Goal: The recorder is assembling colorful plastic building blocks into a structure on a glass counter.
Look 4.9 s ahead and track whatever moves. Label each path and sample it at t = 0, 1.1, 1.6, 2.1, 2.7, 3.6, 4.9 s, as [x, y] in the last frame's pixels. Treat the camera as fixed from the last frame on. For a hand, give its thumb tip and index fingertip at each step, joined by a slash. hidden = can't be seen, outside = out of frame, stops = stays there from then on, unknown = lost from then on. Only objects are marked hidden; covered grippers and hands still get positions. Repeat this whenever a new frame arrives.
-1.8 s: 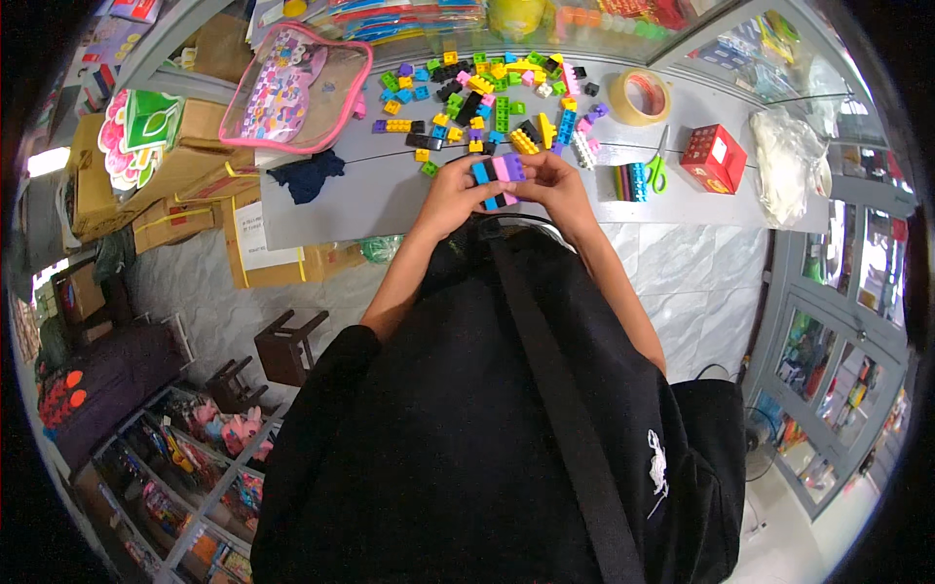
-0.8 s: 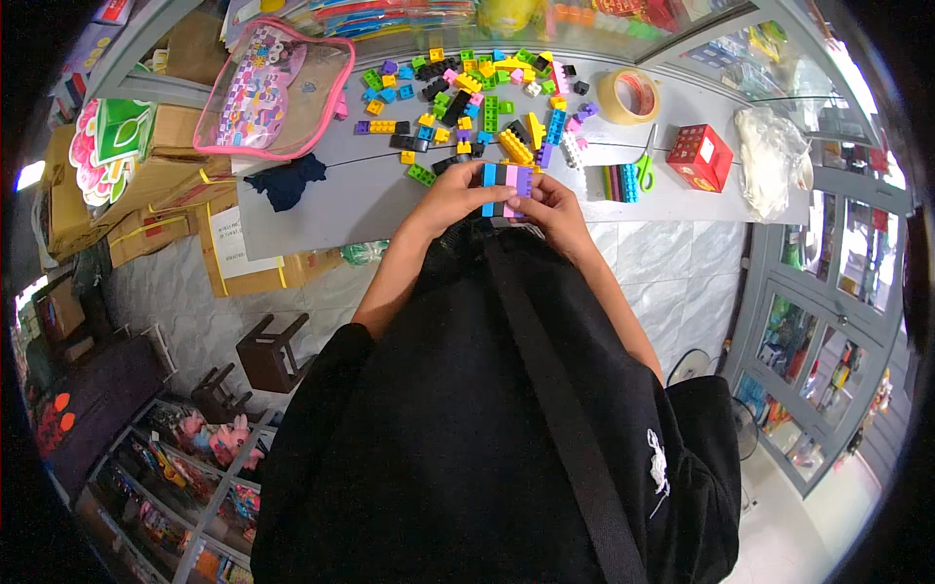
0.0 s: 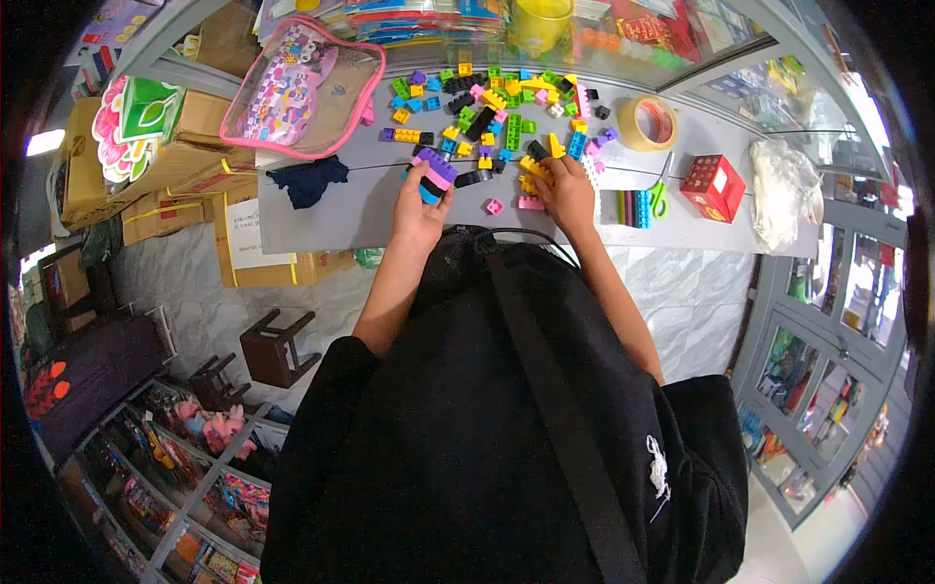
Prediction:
striped block stack with blue base: [434, 175] [497, 182] [496, 183] [463, 171] [477, 173] [494, 178] [510, 194]
wide yellow brick: [535, 168] [532, 184] [518, 181] [483, 164] [494, 171] [508, 179] [522, 197]
wide green brick: [513, 133] [513, 133] [513, 133] [521, 146] [531, 163] [524, 178] [536, 200]
left hand: [422, 161]/[424, 162] [502, 178]/[502, 171] [499, 177]/[498, 173] [461, 166]/[460, 162] [475, 169]/[473, 158] [490, 177]/[487, 168] [497, 177]/[494, 158]
right hand: [539, 179]/[546, 166] [537, 182]/[539, 172] [522, 179]/[522, 172] [496, 135]/[509, 113] [542, 161]/[541, 143] [527, 173]/[515, 162] [516, 193]/[507, 188]

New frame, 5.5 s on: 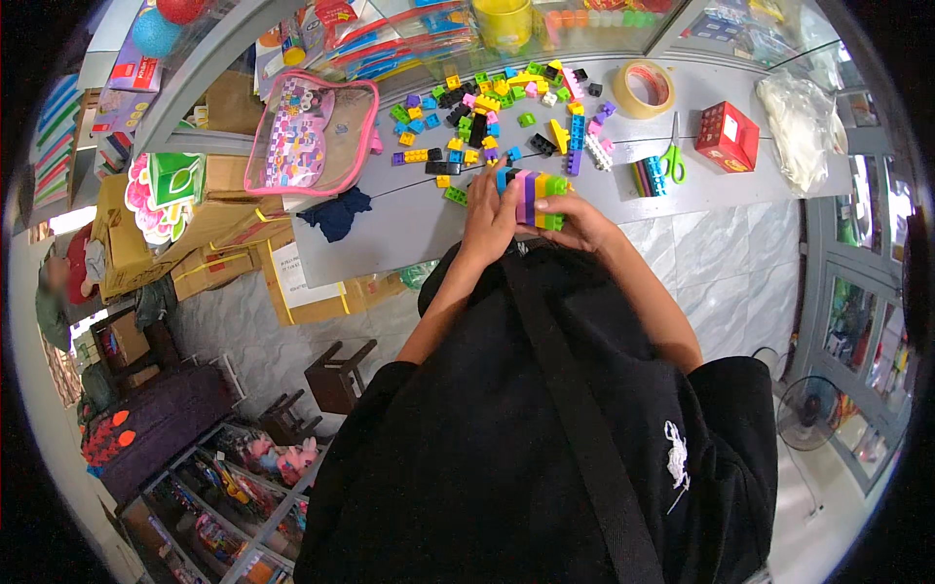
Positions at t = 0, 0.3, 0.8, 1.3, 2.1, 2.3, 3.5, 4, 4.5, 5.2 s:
striped block stack with blue base: [530, 199] [550, 190] [621, 214] [642, 183] [636, 177] [636, 177] [613, 317] [594, 284] [609, 158] [668, 22]
striped block stack with blue top: [649, 177] [649, 177] [649, 177] [648, 174] [647, 170] [647, 170] [624, 284] [605, 255] [632, 130] [691, 1]
wide yellow brick: [541, 200] [562, 193] [636, 220] [649, 183] hidden hidden [644, 321] [623, 287] [641, 172] [699, 38]
wide green brick: [555, 201] [576, 196] [645, 227] [657, 182] [637, 177] [638, 177] [664, 323] [636, 288] [660, 183] [723, 54]
left hand: [515, 183]/[502, 158] [508, 185]/[496, 158] [545, 174]/[549, 168] [542, 178]/[529, 154] [535, 185]/[536, 168] [537, 186]/[537, 169] [589, 314]/[612, 252] [574, 283]/[595, 229] [594, 160]/[630, 95] [638, 39]/outside
right hand: [533, 200]/[513, 185] [551, 190]/[529, 176] [629, 214]/[611, 199] [640, 191]/[662, 183] [630, 183]/[658, 166] [630, 182]/[657, 166] [613, 316]/[637, 256] [601, 291]/[619, 226] [623, 177]/[655, 115] [676, 49]/outside

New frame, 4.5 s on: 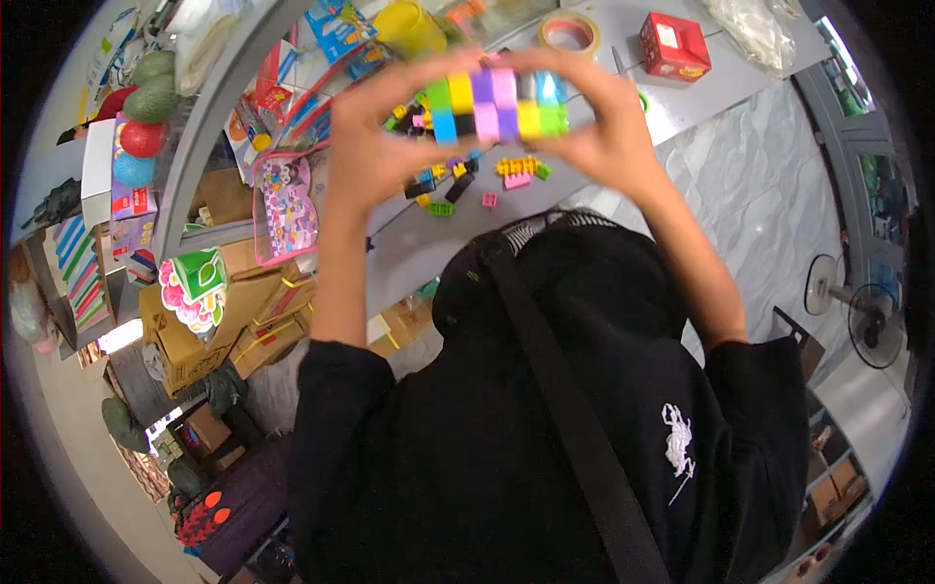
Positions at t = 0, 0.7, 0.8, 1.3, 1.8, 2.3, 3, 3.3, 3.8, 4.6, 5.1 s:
striped block stack with blue base: [498, 124] outside outside [594, 131] stops
striped block stack with blue top: [494, 89] outside outside [602, 117] stops
wide yellow brick: [529, 121] outside outside hidden hidden hidden hidden hidden hidden hidden hidden
wide green brick: [554, 121] outside outside [596, 129] stops
small pink square brick: [489, 201] [489, 201] [489, 201] [489, 201] [489, 201] [489, 201] [498, 193] [470, 161] [469, 157] [416, 169] [364, 209]
small pink brick: hidden hidden hidden hidden [508, 90] [508, 90] [508, 90] hidden hidden [471, 154] hidden
left hand: [482, 133]/[474, 61] [462, 10]/outside [455, 27]/outside [423, 229]/[448, 209] [417, 251]/[467, 258] [475, 242]/[499, 256] [498, 204]/[505, 188] [460, 164]/[477, 159] [473, 172]/[467, 151] [425, 177]/[417, 155] [367, 210]/[366, 195]
right hand: [521, 134]/[509, 64] outside [507, 12]/outside [595, 147]/[600, 114] [444, 339]/[398, 337] [793, 367]/[788, 353] [546, 140]/[545, 125] [559, 114]/[548, 99] [546, 108]/[551, 100] [486, 166]/[485, 160] [507, 137]/[513, 127]

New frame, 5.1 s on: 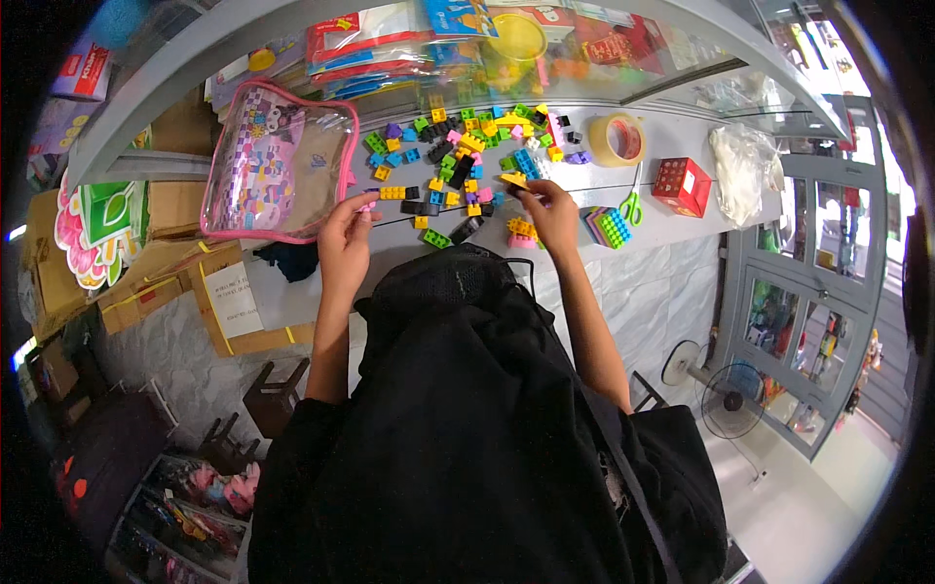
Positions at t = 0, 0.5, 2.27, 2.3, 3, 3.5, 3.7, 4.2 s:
small pink square brick: [365, 207] [389, 217] hidden hidden [357, 237] [365, 218] [364, 220] [367, 226]
left hand: [369, 210]/[373, 192] [384, 217]/[393, 204] [407, 216]/[415, 205] [407, 215]/[414, 203] [349, 234]/[362, 220] [365, 213]/[342, 170] [364, 217]/[341, 176] [364, 225]/[349, 195]
right hand: [526, 192]/[533, 184] [489, 190]/[493, 176] [517, 146]/[522, 133] [519, 141]/[525, 126] [531, 230]/[532, 230] [515, 269]/[517, 261] [521, 265]/[525, 252] [529, 270]/[532, 242]

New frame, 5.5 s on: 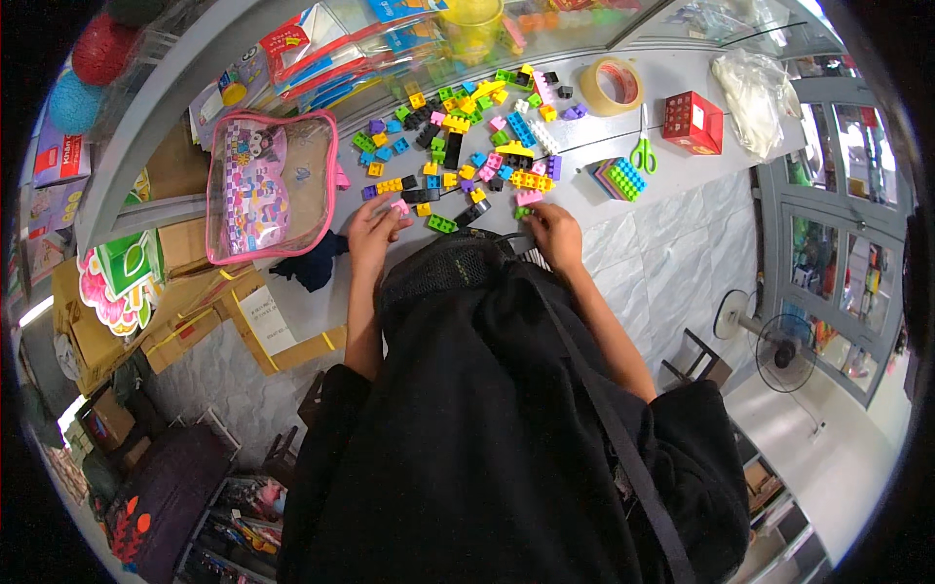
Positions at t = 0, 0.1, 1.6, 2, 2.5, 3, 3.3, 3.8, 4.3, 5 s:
small pink square brick: [400, 209] [407, 203] [521, 212] stops
small pink brick: hidden hidden hidden hidden hidden hidden hidden hidden [541, 148] [564, 214]
left hand: [397, 209]/[393, 198] [403, 205]/[401, 193] [515, 203]/[512, 201] [520, 208]/[516, 208] [518, 206]/[515, 206] [521, 206]/[516, 206] [522, 202]/[519, 204] [446, 174]/[443, 182] [390, 200]/[393, 203] [446, 208]/[445, 208]
right hand: [529, 219]/[532, 208] [533, 207]/[536, 197] [539, 220]/[545, 209] [537, 224]/[544, 213] [537, 228]/[540, 211] [536, 228]/[538, 210] [537, 229]/[539, 208] [552, 202]/[554, 191] [541, 157]/[548, 143] [560, 219]/[565, 206]

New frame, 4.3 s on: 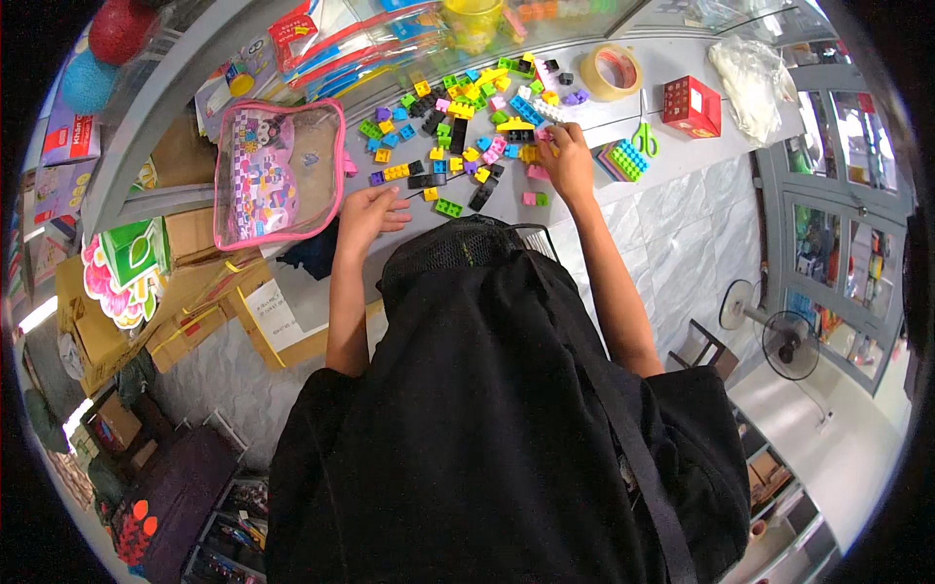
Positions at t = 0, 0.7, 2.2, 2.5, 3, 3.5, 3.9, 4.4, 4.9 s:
small pink square brick: [529, 199] [529, 199] [529, 199] [529, 199] [529, 199] [529, 199] [529, 199] [529, 199] [502, 191]
small pink brick: [542, 133] [567, 197] [544, 198] [546, 199] [552, 188] [548, 183] [545, 179] [540, 175] hidden
left hand: [395, 185]/[398, 190] [451, 191]/[449, 193] [448, 198]/[445, 189] [448, 196]/[445, 187] [444, 197]/[441, 187] [419, 202]/[416, 184] [445, 205]/[439, 183] [488, 208]/[473, 193] [482, 203]/[483, 184]
right hand: [542, 141]/[549, 128] [563, 201]/[568, 188] [549, 207]/[547, 190] [549, 207]/[546, 190] [563, 201]/[574, 179] [536, 198]/[538, 184] [534, 200]/[534, 180] [540, 174]/[552, 174] [507, 202]/[507, 184]

